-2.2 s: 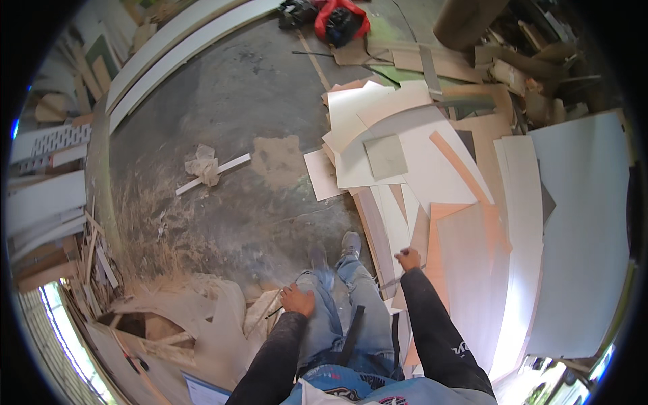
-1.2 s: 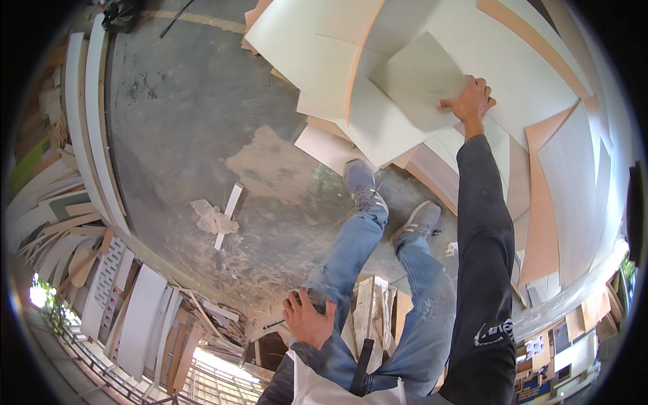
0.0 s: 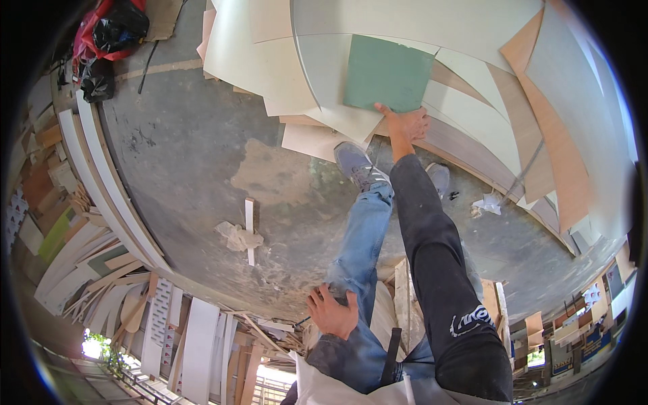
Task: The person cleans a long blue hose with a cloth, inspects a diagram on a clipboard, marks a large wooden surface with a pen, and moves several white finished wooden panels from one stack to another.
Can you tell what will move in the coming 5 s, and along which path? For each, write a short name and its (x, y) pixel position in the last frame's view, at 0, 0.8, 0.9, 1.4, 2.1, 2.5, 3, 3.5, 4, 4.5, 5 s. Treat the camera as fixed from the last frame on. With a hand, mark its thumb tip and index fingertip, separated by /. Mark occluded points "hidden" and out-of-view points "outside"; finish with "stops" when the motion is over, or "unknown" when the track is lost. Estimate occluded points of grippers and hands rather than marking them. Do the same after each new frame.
green square laminate sheet: (389, 74) hidden hidden outside outside outside (405, 403) stops
black pen: hidden (444, 388) outside outside outside (382, 396) (389, 386) (455, 285) (426, 338) (421, 341) (432, 330)

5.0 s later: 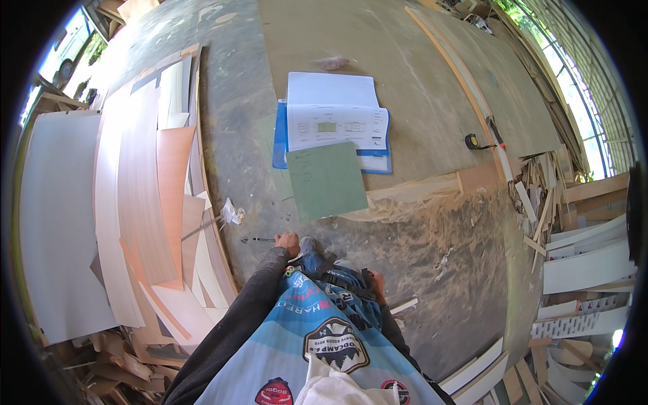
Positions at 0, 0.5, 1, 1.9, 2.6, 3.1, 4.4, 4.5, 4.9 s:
black pen: (262, 239) (277, 236) (279, 233) (309, 241) hidden hidden (436, 216) (433, 215) (436, 228)
left hand: (295, 246)/(296, 246) (299, 247)/(307, 244) (302, 244)/(311, 241) (333, 250)/(339, 246) (470, 276)/(472, 272) (480, 299)/(485, 296) (438, 221)/(433, 213) (434, 221)/(429, 216) (432, 229)/(424, 230)
right hand: (365, 271)/(366, 271) (367, 271)/(367, 270) (369, 274)/(368, 273) (384, 298)/(380, 299) (425, 309)/(422, 310) (477, 293)/(473, 284) (443, 205)/(433, 209) (439, 204)/(430, 208) (443, 216)/(433, 219)

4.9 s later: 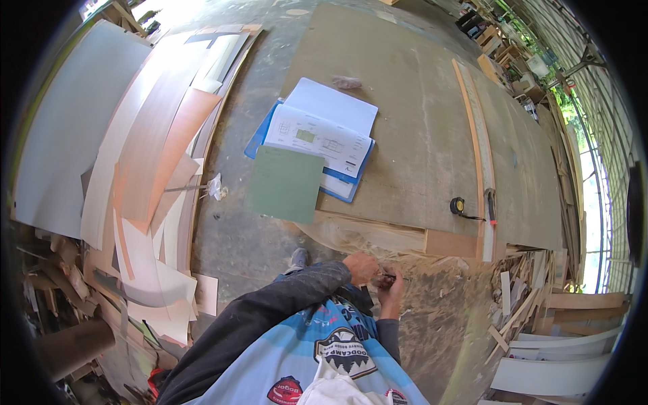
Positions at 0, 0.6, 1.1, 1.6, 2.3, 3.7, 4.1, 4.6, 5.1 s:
black pen: (386, 278) hidden hidden hidden hidden hidden hidden hidden (411, 328)
left hand: (377, 277)/(369, 275) (361, 294)/(360, 289) (358, 292)/(354, 285) (359, 286)/(357, 281) (360, 288)/(357, 281) (357, 294)/(354, 286) (363, 302)/(360, 295) (394, 317)/(392, 311) (413, 332)/(411, 325)
right hand: (398, 270)/(387, 269) (373, 312)/(369, 314) (367, 301)/(364, 302) (368, 298)/(365, 302) (367, 296)/(363, 299) (365, 301)/(363, 302) (373, 314)/(372, 315) (392, 320)/(390, 323) (408, 325)/(404, 326)

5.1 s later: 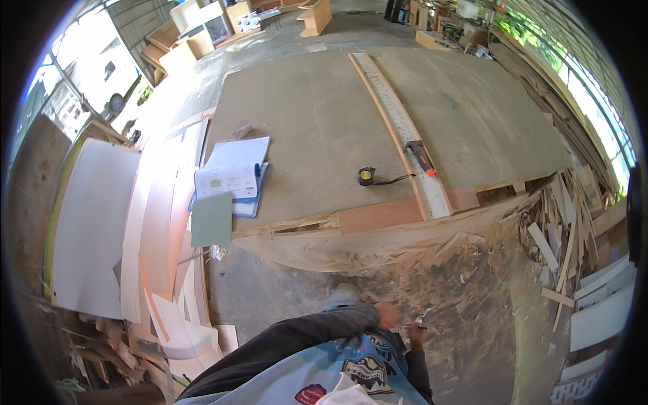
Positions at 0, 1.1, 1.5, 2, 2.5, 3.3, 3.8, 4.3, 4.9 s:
black pen: (418, 326) (367, 377) (367, 373) outside outside outside outside outside outside
left hand: (392, 326)/(391, 319) (430, 331)/(431, 330) (470, 352)/(467, 348) (498, 344)/(497, 340) (511, 387)/(510, 383) outside outside outside outside
right hand: (413, 323)/(409, 326) (377, 374)/(367, 369) (372, 368)/(368, 363) outside outside outside outside outside outside

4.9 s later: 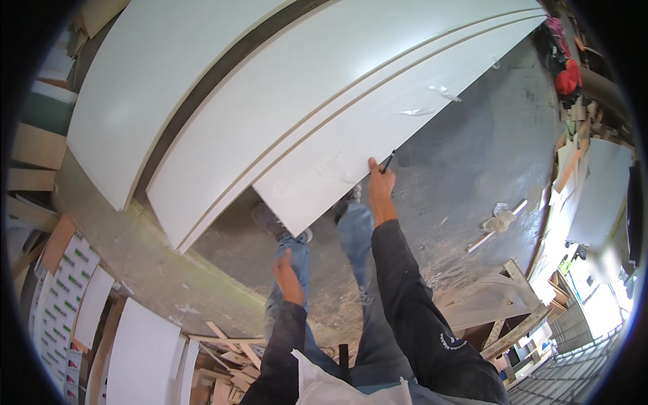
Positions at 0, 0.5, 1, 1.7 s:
black pen: (388, 162) (432, 195) (489, 218) (543, 114)
long white wooden panel: (390, 127) (428, 131) (500, 142) (529, 152)
left hand: (287, 253)/(285, 254) (315, 238)/(322, 238) (370, 276)/(373, 280) (396, 313)/(387, 309)
right hand: (371, 161)/(373, 172) (415, 193)/(421, 206) (476, 218)/(475, 226) (536, 110)/(528, 115)

